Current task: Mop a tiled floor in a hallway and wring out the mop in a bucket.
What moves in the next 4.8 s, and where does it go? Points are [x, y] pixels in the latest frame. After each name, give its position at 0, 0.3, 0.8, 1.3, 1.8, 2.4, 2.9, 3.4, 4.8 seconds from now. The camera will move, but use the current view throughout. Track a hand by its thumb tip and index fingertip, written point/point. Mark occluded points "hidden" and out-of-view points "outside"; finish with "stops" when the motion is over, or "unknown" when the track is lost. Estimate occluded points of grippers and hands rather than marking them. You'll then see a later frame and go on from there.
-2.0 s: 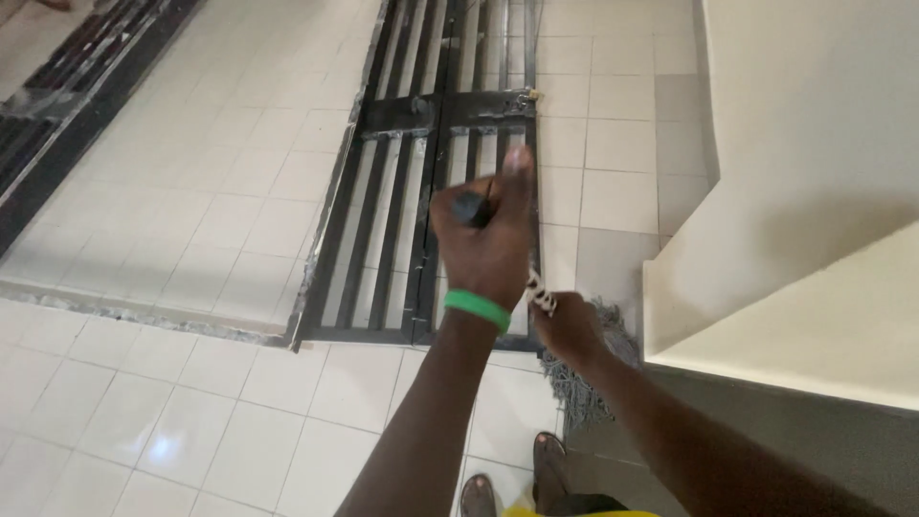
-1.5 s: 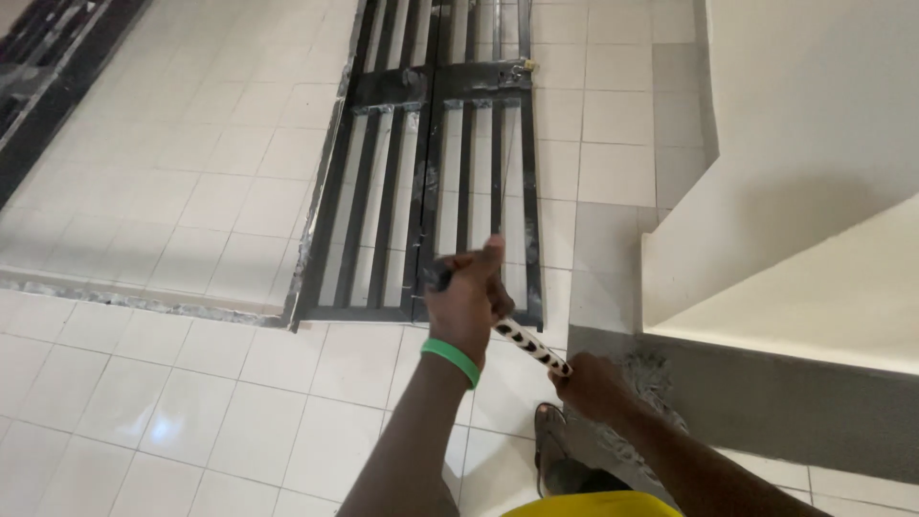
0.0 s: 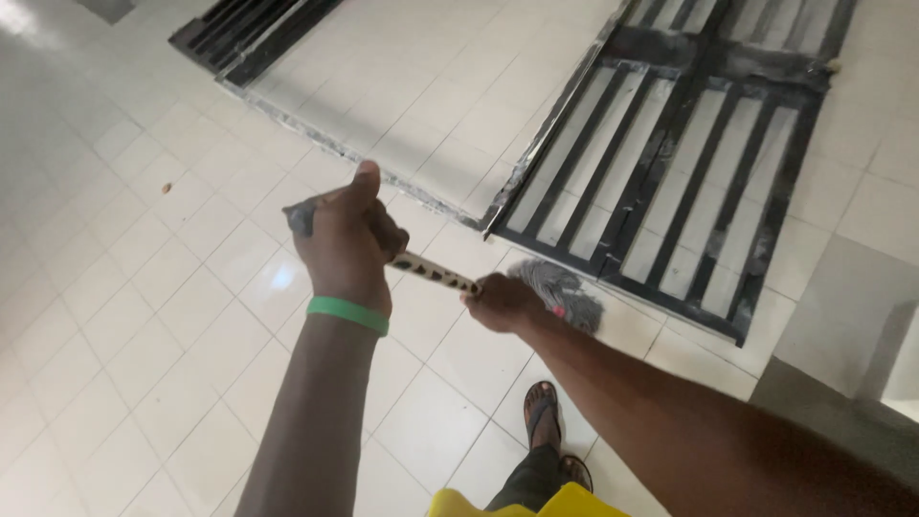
string mop with cow-print handle: [467, 286] [599, 409] [620, 506] [284, 363] [265, 434] outside outside outside outside
left hand: [372, 163]/[365, 224] [523, 297]/[512, 344] [594, 466]/[536, 506] [165, 325]/[106, 390] [101, 368]/[42, 425] outside outside outside outside
right hand: [465, 296]/[482, 313] [585, 410]/[605, 412] [615, 492]/[612, 503] [343, 362]/[342, 372] [315, 417]/[338, 421] outside outside outside outside

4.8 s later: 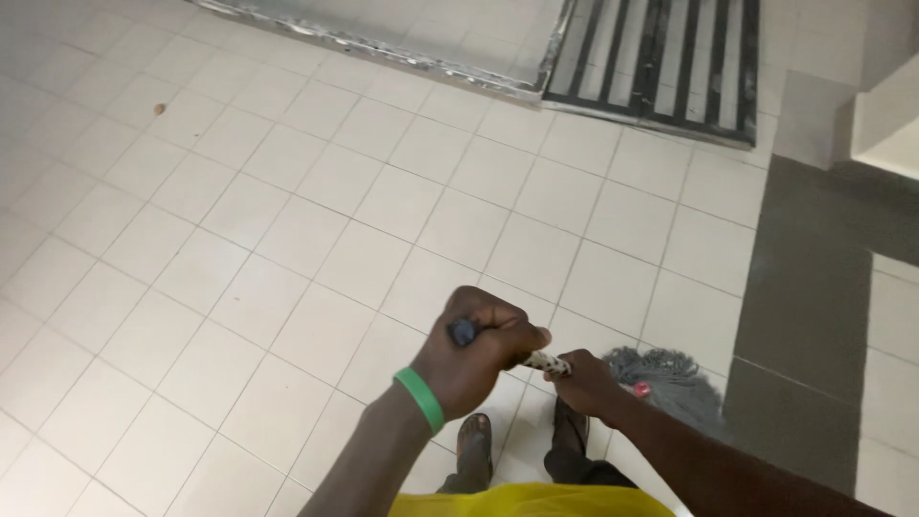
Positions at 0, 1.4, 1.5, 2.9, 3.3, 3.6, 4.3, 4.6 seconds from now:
string mop with cow-print handle: [560, 368] outside outside outside outside outside outside outside
left hand: [547, 332]/[485, 365] outside outside outside outside outside outside outside
right hand: [554, 380]/[551, 383] outside outside outside outside outside outside outside

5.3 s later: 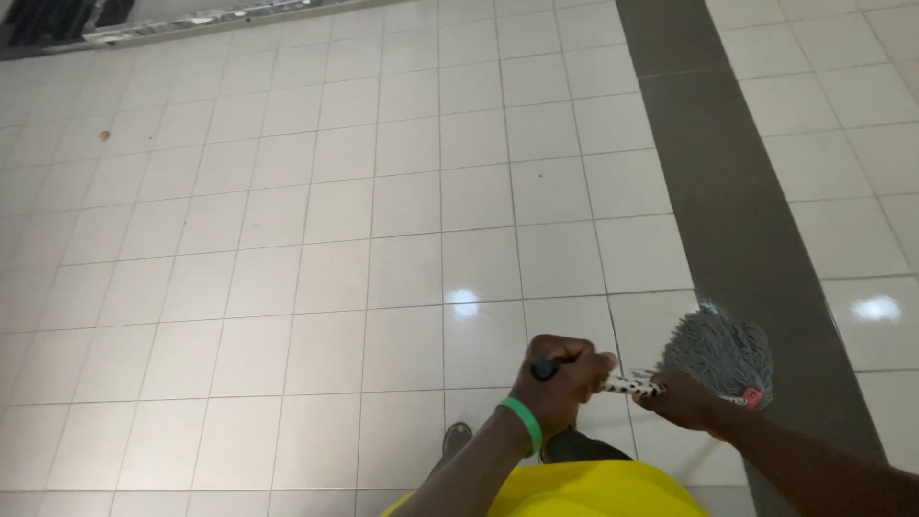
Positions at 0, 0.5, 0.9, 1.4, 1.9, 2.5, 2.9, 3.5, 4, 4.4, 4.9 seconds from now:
string mop with cow-print handle: [646, 386] [469, 423] [216, 497] [286, 506] [614, 502] outside outside outside hidden hidden hidden
left hand: [608, 351]/[581, 385] [368, 416]/[362, 453] outside [80, 491]/[58, 516] [595, 456]/[563, 484] outside outside outside unknown
right hand: [631, 398]/[647, 410] [498, 412]/[507, 420] [274, 465]/[296, 472] [325, 494]/[354, 487] [603, 473]/[611, 490] outside outside outside outside outside unknown

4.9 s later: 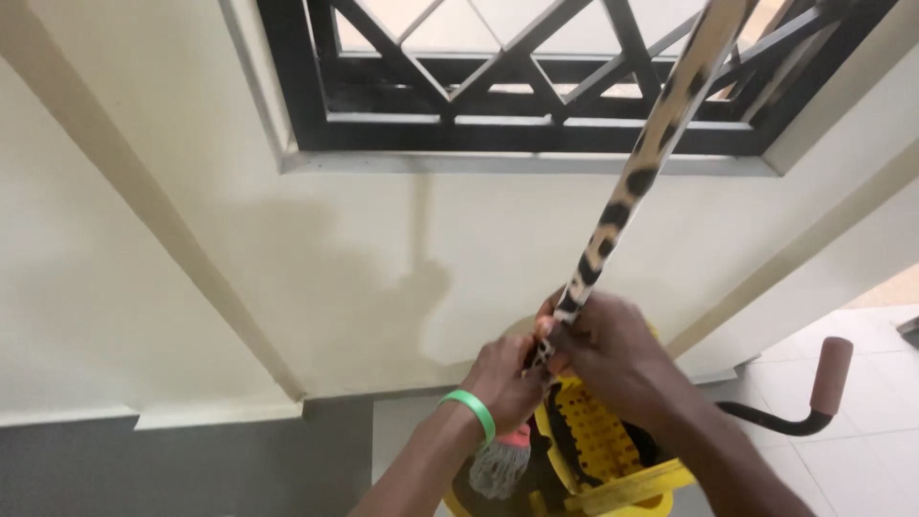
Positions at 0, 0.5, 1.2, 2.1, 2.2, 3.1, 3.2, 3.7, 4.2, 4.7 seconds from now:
string mop with cow-print handle: [574, 299] [561, 293] [552, 312] [599, 329] [589, 328] [587, 280] [585, 288] [603, 283] [584, 249] [628, 245]
left hand: [569, 362]/[551, 372] [551, 369]/[537, 346] [572, 359]/[522, 326] [627, 354]/[598, 333] [620, 356]/[605, 339] [616, 316]/[547, 294] [617, 327]/[543, 302] [570, 337]/[565, 315] [583, 329]/[575, 340] [670, 237]/[642, 252]
right hand: [536, 325]/[542, 336] [521, 340]/[523, 350] [542, 371]/[535, 365] [556, 384]/[562, 373] [555, 401]/[545, 379] [550, 341]/[575, 338] [540, 349]/[568, 346] [571, 322]/[579, 340] [651, 241]/[625, 265] [586, 344]/[592, 352]

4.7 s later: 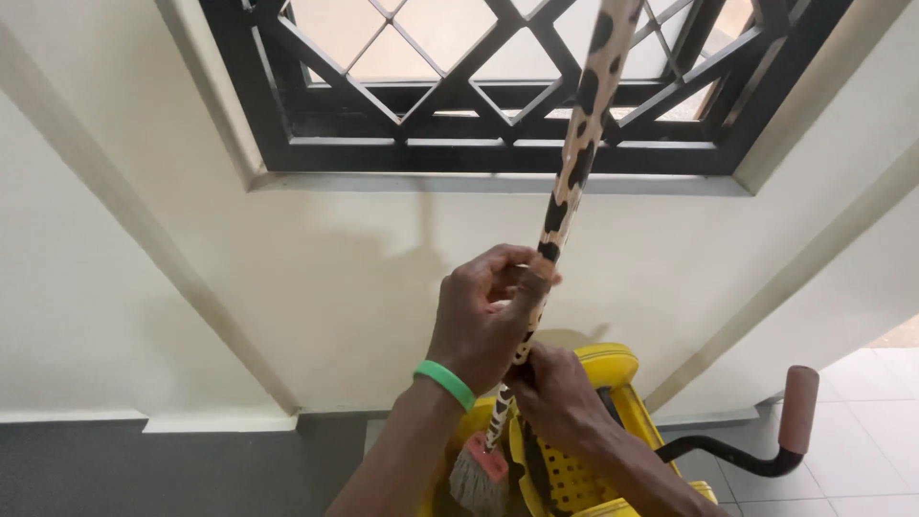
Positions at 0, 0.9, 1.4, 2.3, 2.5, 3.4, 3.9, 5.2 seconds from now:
string mop with cow-print handle: [543, 273] [663, 211] [726, 261] [639, 285] [623, 316] [465, 373] [441, 405] [424, 400]
yellow mop bucket with wringer: [560, 452] [560, 452] [560, 452] [560, 452] [595, 440] [570, 428] [561, 447] [544, 441]
left hand: [550, 265]/[547, 280] [670, 191]/[674, 231] [772, 251]/[745, 283] [683, 291]/[667, 314] [669, 317]/[660, 328] [533, 367]/[530, 388] [494, 393]/[499, 412] [479, 380]/[483, 409]
right hand: [512, 373]/[519, 381] [681, 269]/[682, 244] [665, 334]/[663, 359] [766, 387]/[790, 405] [605, 425]/[600, 444] outside/[464, 472] outside/[462, 479] outside/[459, 479]

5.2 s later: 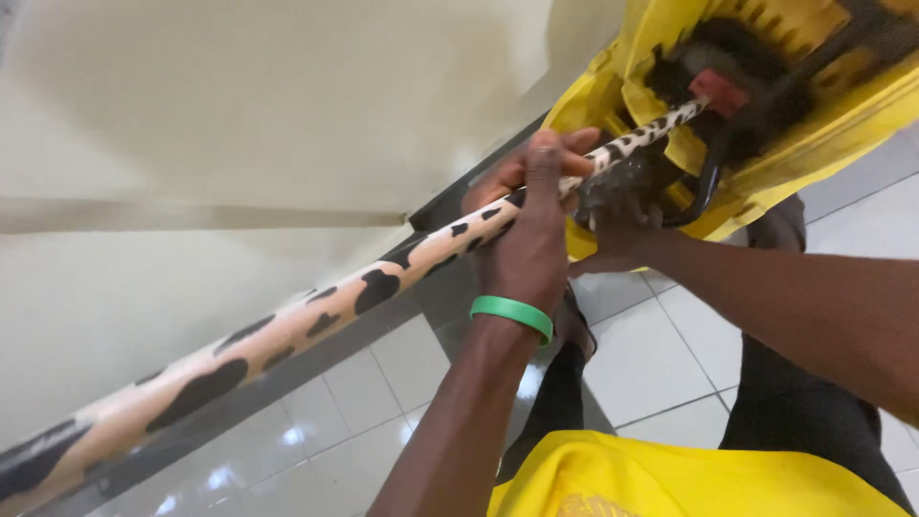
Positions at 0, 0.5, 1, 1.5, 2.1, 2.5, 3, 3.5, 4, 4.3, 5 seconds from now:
string mop with cow-print handle: [481, 225] outside outside [459, 246] [433, 238] [460, 253] hidden hidden hidden hidden hidden
yellow mop bucket with wringer: [704, 115] outside [812, 133] [661, 128] [697, 120] outside outside hidden hidden hidden hidden
left hand: [554, 131]/[588, 168] outside outside [566, 153]/[616, 199] [526, 155]/[576, 202] [450, 163]/[517, 187] unknown
right hand: [572, 280]/[589, 205] [788, 67]/[826, 65] [611, 242]/[636, 228] [513, 292]/[515, 261] [559, 267]/[567, 224] [829, 45]/[846, 96] outside outside unknown

